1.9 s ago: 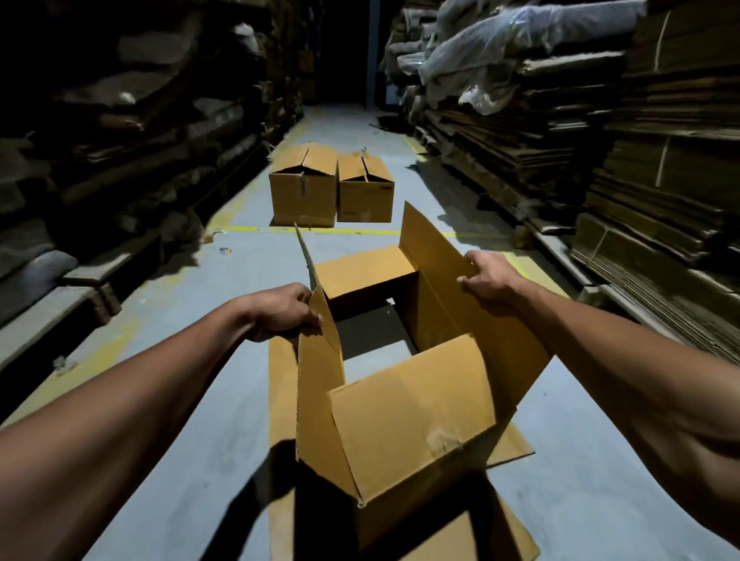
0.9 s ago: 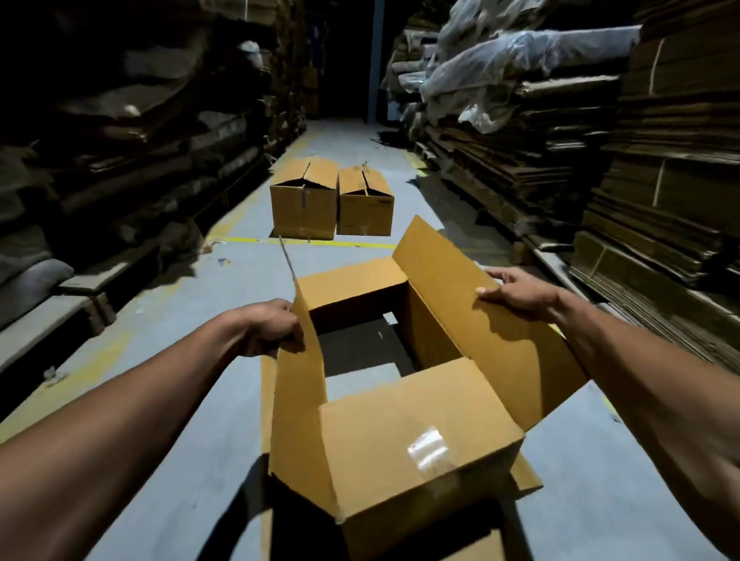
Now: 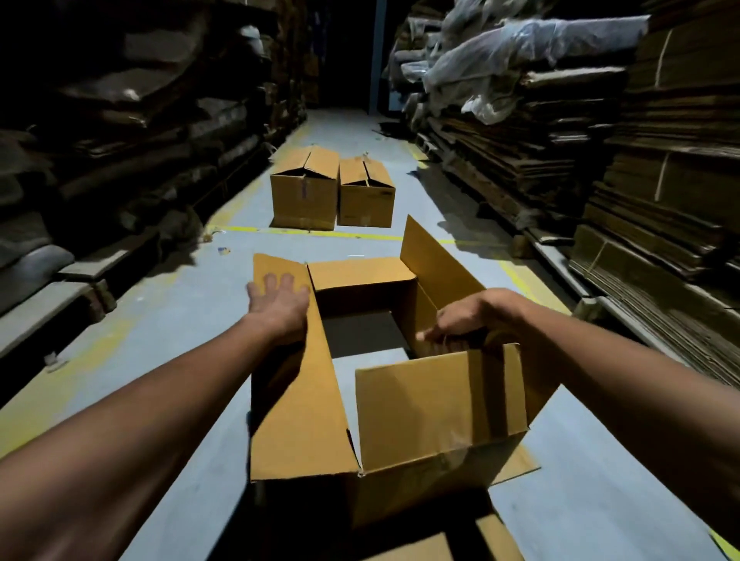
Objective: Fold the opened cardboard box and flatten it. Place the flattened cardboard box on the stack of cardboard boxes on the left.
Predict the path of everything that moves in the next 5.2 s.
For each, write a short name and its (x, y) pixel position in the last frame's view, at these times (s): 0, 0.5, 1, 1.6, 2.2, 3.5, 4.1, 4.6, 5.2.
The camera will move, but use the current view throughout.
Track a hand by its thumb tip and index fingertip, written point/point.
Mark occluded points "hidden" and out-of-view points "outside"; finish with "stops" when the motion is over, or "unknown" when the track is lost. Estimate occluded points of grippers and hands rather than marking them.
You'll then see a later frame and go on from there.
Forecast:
Crompton ceiling fan cardboard box: (387, 376) (389, 373) (395, 385) (397, 390) (375, 379) (395, 345) (377, 349) (436, 264) (364, 358)
left hand: (299, 324)/(300, 292) (329, 321)/(334, 297) (318, 315)/(308, 279) (327, 319)/(315, 302) (367, 332)/(361, 279) (418, 276)/(395, 298) (373, 303)/(369, 308) (396, 219)/(403, 224) (314, 312)/(311, 321)
right hand: (417, 345)/(443, 355) (453, 379)/(464, 393) (463, 387)/(441, 344) (485, 389)/(444, 337) (400, 342)/(396, 310) (412, 309)/(452, 279) (402, 320)/(406, 315) (478, 232)/(470, 259) (436, 390)/(454, 395)

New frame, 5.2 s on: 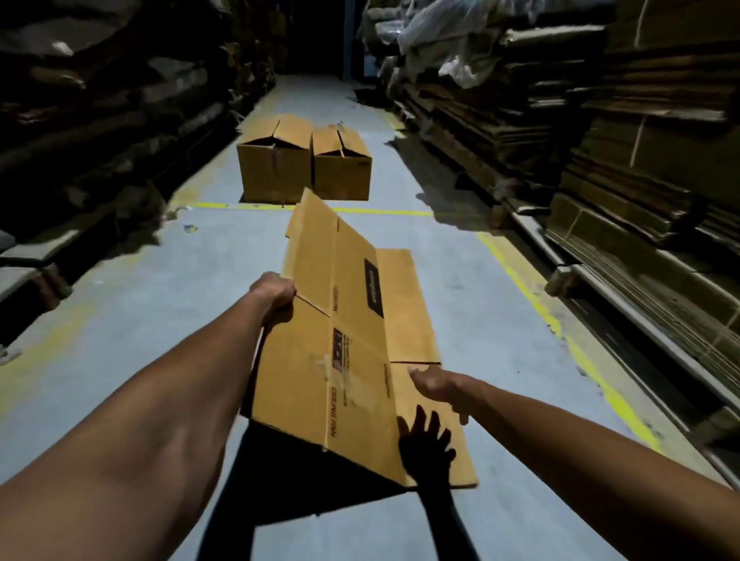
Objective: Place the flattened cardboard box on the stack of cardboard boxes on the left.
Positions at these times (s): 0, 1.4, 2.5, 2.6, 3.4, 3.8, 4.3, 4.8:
Crompton ceiling fan cardboard box: (341, 335) (327, 350) (331, 303) (339, 279) outside hidden hidden hidden
flat brown cardboard sheet: (405, 359) (325, 360) hidden hidden hidden hidden hidden hidden
left hand: (287, 290)/(284, 300) (265, 334)/(252, 328) (258, 298)/(241, 258) (260, 269)/(247, 233) outside unknown
right hand: (415, 364)/(433, 368) (387, 333)/(409, 352) (408, 270)/(406, 253) (421, 241)/(414, 235) outside unknown

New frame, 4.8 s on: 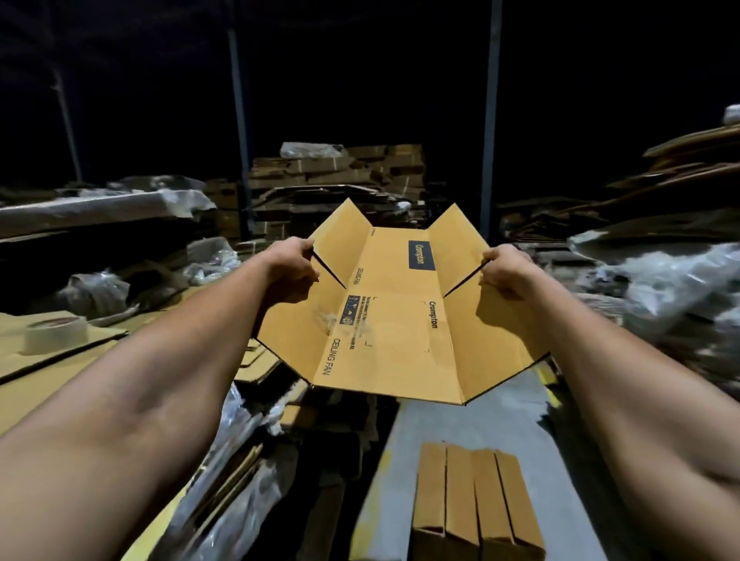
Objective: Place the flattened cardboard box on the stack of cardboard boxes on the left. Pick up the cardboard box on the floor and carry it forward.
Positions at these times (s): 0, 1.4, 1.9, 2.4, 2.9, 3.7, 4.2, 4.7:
Crompton ceiling fan cardboard box: (395, 303) (251, 281) (244, 278) (245, 280) (245, 280) hidden hidden hidden
taped brown cardboard box with blue lettering: (446, 509) (446, 509) (446, 509) (446, 509) (446, 509) (446, 509) (443, 499) (448, 524)
left hand: (318, 272)/(321, 242) (222, 298)/(216, 293) (252, 295)/(246, 290) (347, 284)/(342, 289) (435, 328)/(429, 333) (441, 476)/(434, 470) (444, 531)/(420, 508) (451, 560)/(425, 528)
right hand: (486, 275)/(485, 261) (292, 287)/(301, 281) (284, 289)/(291, 276) (381, 288)/(379, 285) (479, 334)/(479, 336) (465, 484)/(471, 486) (451, 527)/(479, 530) outside/(484, 552)

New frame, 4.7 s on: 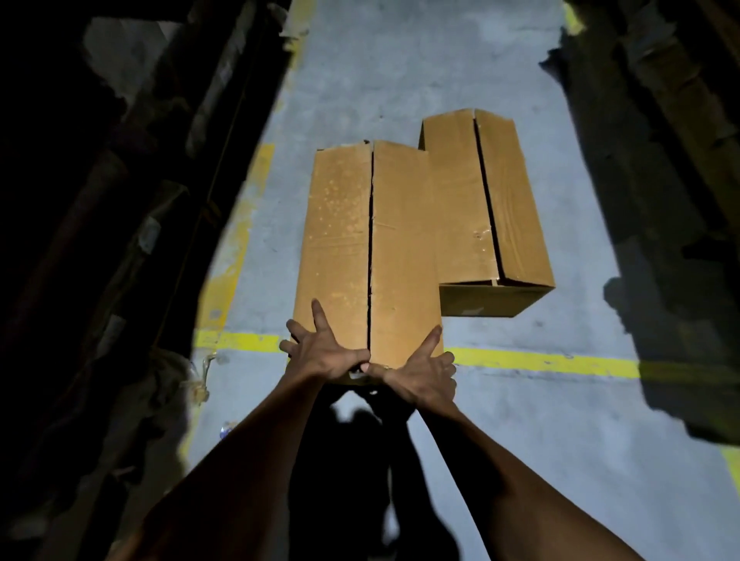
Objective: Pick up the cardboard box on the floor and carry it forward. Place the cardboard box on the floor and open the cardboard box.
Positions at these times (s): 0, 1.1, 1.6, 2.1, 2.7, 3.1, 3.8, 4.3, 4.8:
taped brown cardboard box with blue lettering: (370, 264) outside outside outside outside outside outside outside outside
left hand: (368, 359)/(312, 299) outside outside outside outside outside outside outside outside
right hand: (362, 366)/(443, 326) outside outside outside outside outside outside outside outside

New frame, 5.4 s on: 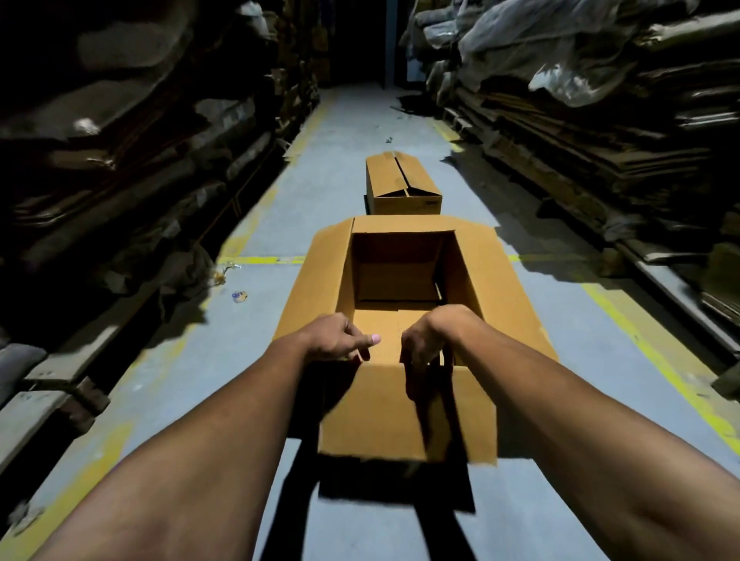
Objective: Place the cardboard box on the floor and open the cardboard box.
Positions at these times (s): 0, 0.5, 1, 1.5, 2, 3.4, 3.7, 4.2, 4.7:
taped brown cardboard box with blue lettering: (401, 335) (400, 348) (403, 369) (402, 398) (401, 405) (402, 410) (397, 378) (393, 352) (391, 319)
left hand: (383, 338)/(367, 360) (338, 344)/(327, 317) (342, 337)/(313, 336) (333, 332)/(325, 325) (347, 324)/(344, 302) (325, 365)/(310, 371) (331, 320)/(322, 319) (317, 346)/(314, 357) (319, 364)/(312, 379)
right hand: (415, 381)/(413, 359) (464, 326)/(459, 286) (477, 336)/(498, 333) (483, 317)/(480, 310) (470, 301)/(481, 282) (491, 353)/(496, 348) (484, 328)/(494, 316) (499, 350)/(494, 349) (326, 382)/(350, 355)

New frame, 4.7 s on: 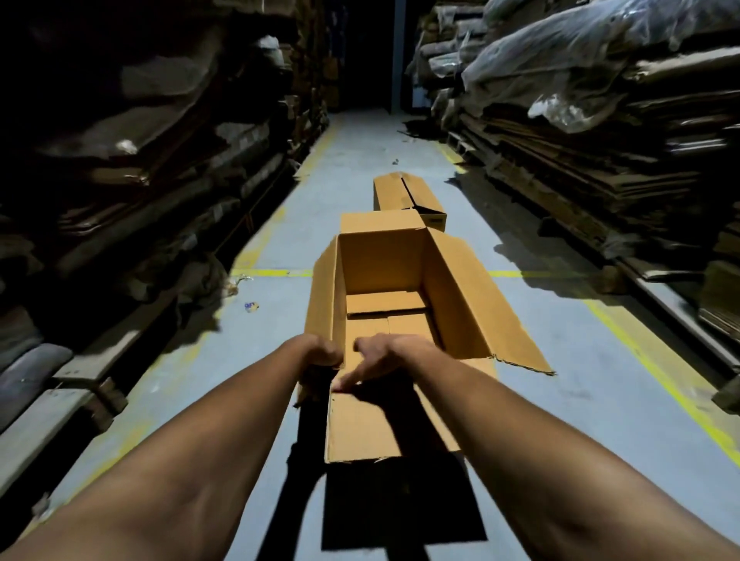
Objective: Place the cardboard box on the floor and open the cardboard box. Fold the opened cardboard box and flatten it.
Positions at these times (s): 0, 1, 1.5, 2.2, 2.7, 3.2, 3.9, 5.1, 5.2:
taped brown cardboard box with blue lettering: (399, 324) (391, 320) (372, 260) (371, 220) (394, 312) (419, 341) (423, 370) (430, 370) (430, 369)
left hand: (331, 366)/(324, 379) (269, 284)/(265, 299) (248, 286)/(281, 305) (308, 305)/(313, 303) (294, 381)/(303, 378) (305, 405)/(309, 418) (364, 366)/(346, 381) (438, 365)/(434, 368) (439, 369)/(433, 372)
right hand: (339, 381)/(360, 358) (366, 284)/(372, 295) (470, 217)/(452, 222) (482, 235)/(457, 229) (494, 382)/(489, 387) (516, 307)/(507, 365) (430, 355)/(485, 335) (429, 340)/(474, 316) (428, 341)/(474, 316)

